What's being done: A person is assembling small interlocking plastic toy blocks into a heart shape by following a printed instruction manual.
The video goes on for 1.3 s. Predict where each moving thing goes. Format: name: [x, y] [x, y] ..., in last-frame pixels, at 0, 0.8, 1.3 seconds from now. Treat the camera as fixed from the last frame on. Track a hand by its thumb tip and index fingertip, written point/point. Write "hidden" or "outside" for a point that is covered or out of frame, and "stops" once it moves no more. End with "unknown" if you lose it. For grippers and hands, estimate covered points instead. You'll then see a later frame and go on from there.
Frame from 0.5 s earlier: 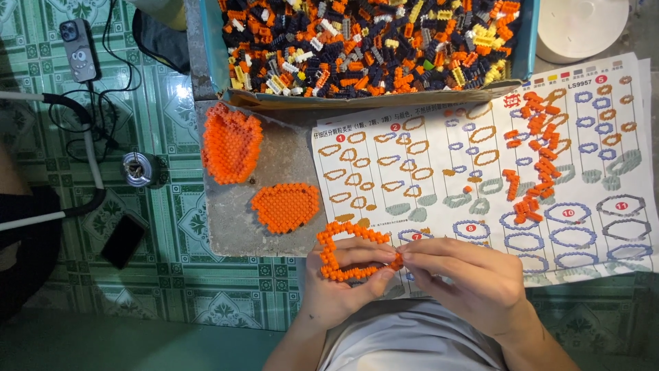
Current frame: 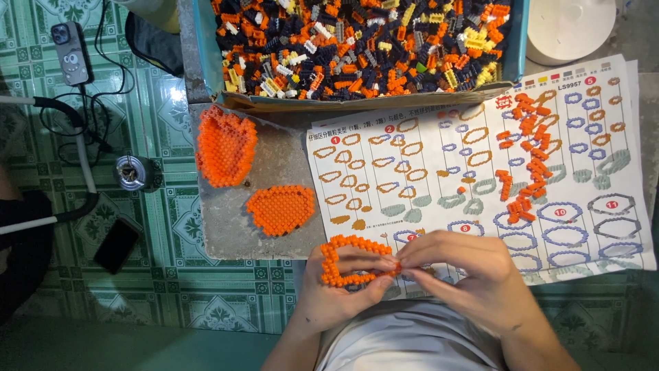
open ring of orange blocks: [356, 260] [371, 229] [374, 211]
small orange block piece: [505, 184] [492, 191] [476, 229]
left hand: [387, 285]/[389, 267] [395, 263]/[374, 227] [388, 254]/[340, 200]
right hand: [411, 282]/[410, 269] [493, 201]/[501, 184] [488, 248]/[479, 224]

